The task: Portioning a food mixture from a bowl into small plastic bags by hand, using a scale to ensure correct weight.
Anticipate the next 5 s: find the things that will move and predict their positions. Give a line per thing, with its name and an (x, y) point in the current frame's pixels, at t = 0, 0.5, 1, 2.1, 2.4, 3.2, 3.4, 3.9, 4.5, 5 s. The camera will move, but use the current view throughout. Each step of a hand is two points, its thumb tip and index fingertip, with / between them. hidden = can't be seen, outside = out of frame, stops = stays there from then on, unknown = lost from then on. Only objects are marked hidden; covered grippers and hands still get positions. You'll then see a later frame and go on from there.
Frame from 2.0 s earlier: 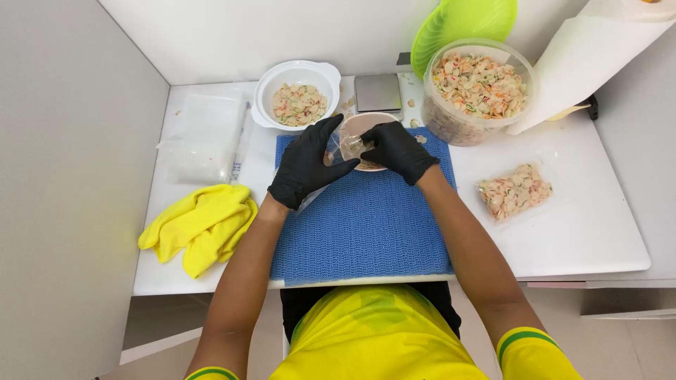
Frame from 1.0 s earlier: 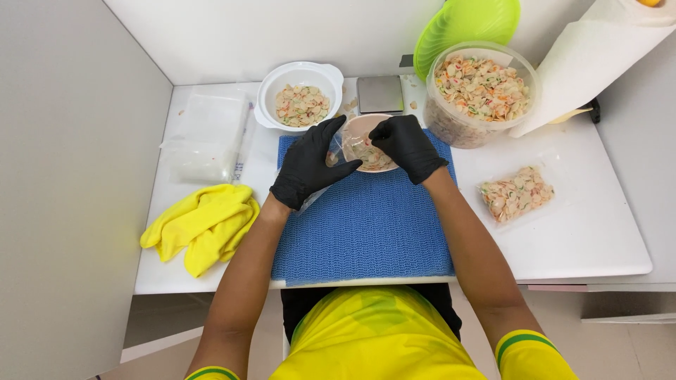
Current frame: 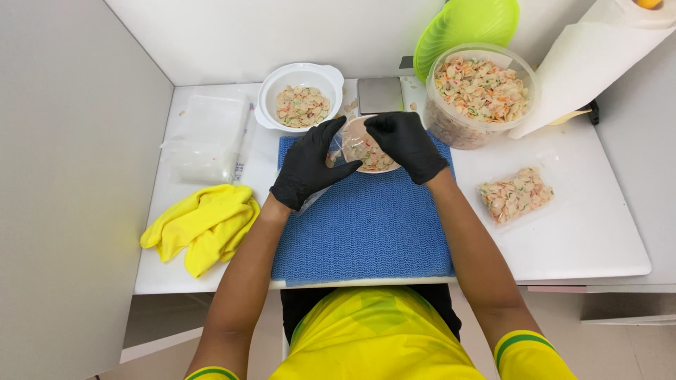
small clear plastic bag: (332, 163) (332, 162) (333, 161) (333, 161) (333, 161) (317, 162) (284, 145) (332, 159) stops
left hand: (358, 163)/(344, 117) (359, 163)/(344, 116) (360, 163)/(344, 115) (359, 163)/(344, 116) (359, 163)/(345, 115) (347, 150)/(326, 104) (278, 115)/(260, 77) (358, 160)/(339, 112) stops
right hand: (368, 131)/(365, 126) (362, 123)/(362, 116) (370, 151)/(368, 144) (364, 129)/(364, 123) (361, 156)/(359, 149) (366, 158)/(365, 148) (366, 151)/(363, 147) (357, 119)/(359, 114) (365, 126)/(367, 120) (371, 153)/(367, 148)

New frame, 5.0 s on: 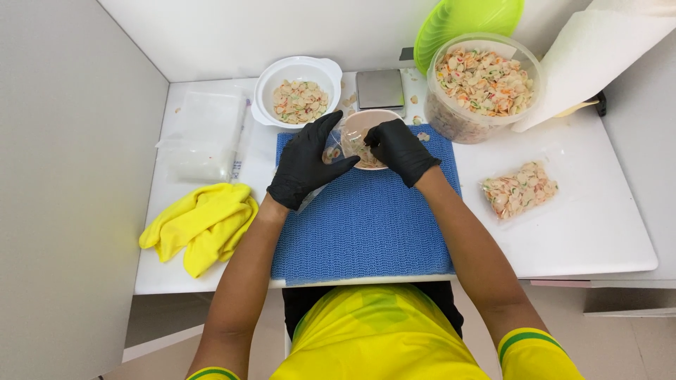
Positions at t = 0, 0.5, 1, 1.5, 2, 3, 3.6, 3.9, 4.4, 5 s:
small clear plastic bag: (330, 157) (329, 158) (330, 158) (329, 157) (329, 158) (330, 158) (329, 158) (328, 157) (329, 158) (300, 152)
left hand: (357, 159)/(341, 109) (356, 159)/(340, 110) (356, 158)/(340, 110) (355, 158)/(340, 110) (355, 159)/(339, 108) (357, 159)/(340, 111) (356, 158)/(340, 110) (357, 157)/(339, 108) (356, 159)/(340, 108) (323, 128)/(291, 82)
right hand: (370, 149)/(366, 143) (371, 148)/(370, 136) (365, 121)/(369, 113) (368, 149)/(365, 142) (367, 144)/(365, 139) (355, 122)/(357, 116) (365, 123)/(363, 116) (365, 132)/(364, 128) (368, 123)/(370, 117) (367, 153)/(364, 141)

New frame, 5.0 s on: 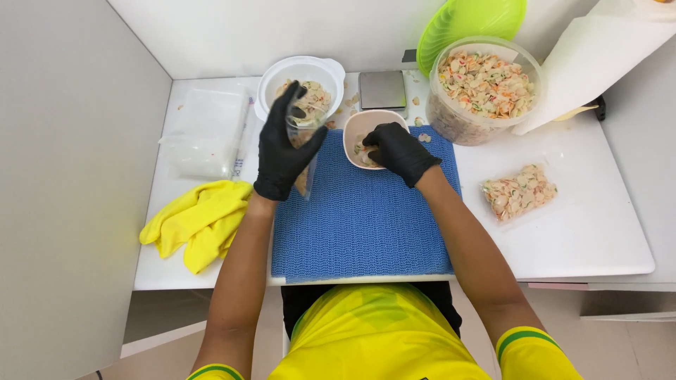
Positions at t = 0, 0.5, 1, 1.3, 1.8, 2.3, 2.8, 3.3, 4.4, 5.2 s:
small clear plastic bag: (303, 151) (328, 161) stops
left hand: (326, 127)/(296, 81) (357, 160)/(339, 110) (357, 155)/(337, 108) (356, 155)/(337, 109) (358, 156)/(338, 110) (357, 157)/(338, 109) (358, 157)/(339, 108) (357, 156)/(339, 108) (360, 164)/(339, 108) (360, 159)/(338, 107)
right hand: (369, 154)/(365, 142) (376, 139)/(374, 134) (367, 157)/(368, 146) (373, 140)/(372, 132) (361, 118)/(361, 114) (369, 141)/(367, 136) (364, 159)/(363, 147) (356, 126)/(357, 116) (364, 155)/(365, 143) (364, 113)/(365, 110)

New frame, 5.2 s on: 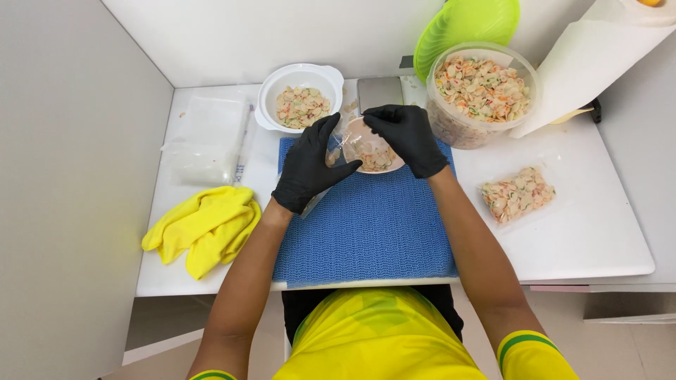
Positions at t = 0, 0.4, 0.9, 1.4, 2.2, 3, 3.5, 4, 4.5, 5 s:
small clear plastic bag: (332, 163) (332, 163) (330, 161) (333, 162) (332, 163) (332, 163) (330, 165) (319, 163) (316, 168) (335, 163)
left hand: (359, 163)/(337, 113) (359, 163)/(338, 113) (354, 159)/(335, 112) (359, 161)/(338, 113) (357, 160)/(337, 114) (356, 163)/(337, 114) (355, 162)/(338, 114) (346, 151)/(322, 100) (346, 162)/(325, 106) (360, 162)/(340, 113)
right hand: (363, 119)/(364, 116) (367, 157)/(367, 153) (370, 146)/(368, 137) (365, 122)/(368, 115) (367, 128)/(371, 122) (362, 128)/(362, 117) (366, 159)/(363, 156) (357, 153)/(359, 142) (372, 162)/(367, 152) (360, 118)/(362, 115)

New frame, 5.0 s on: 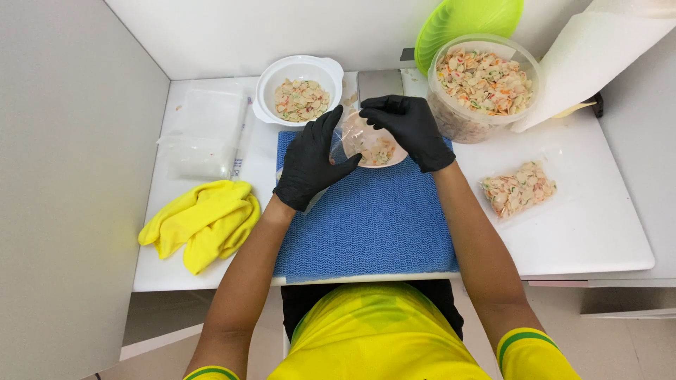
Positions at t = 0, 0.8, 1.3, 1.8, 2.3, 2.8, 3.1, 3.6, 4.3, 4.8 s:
right hand: (360, 111)/(362, 108) (366, 114)/(366, 111) (372, 137)/(370, 130) (373, 123)/(375, 116) (358, 155)/(362, 145) (367, 129)/(368, 122) (366, 152)/(367, 143) (364, 147)/(365, 132) (368, 126)/(370, 117) (367, 153)/(368, 143)

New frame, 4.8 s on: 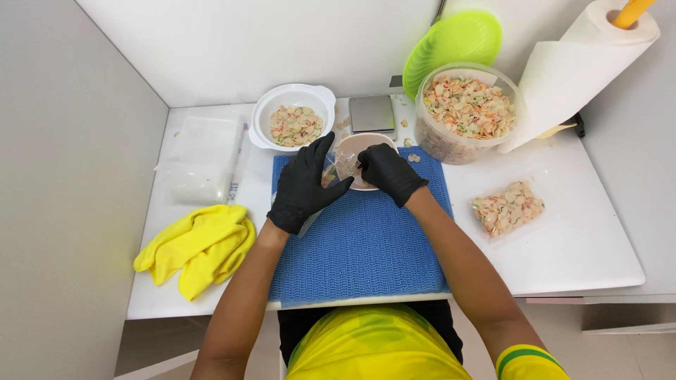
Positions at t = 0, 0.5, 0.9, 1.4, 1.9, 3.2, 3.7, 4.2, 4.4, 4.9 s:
left hand: (350, 181)/(332, 133) (349, 153)/(323, 106) (356, 164)/(330, 118) (356, 165)/(331, 119) (356, 167)/(330, 119) (356, 166)/(332, 120) (354, 165)/(330, 120) (356, 170)/(332, 121) stops
right hand: (360, 174)/(361, 165) (345, 175)/(350, 162) (360, 160)/(364, 153) (365, 137)/(364, 133) (362, 143)/(364, 130) (345, 171)/(348, 165) (364, 176)/(366, 163) (363, 138)/(364, 133) (364, 123)/(363, 122) (363, 177)/(361, 162)

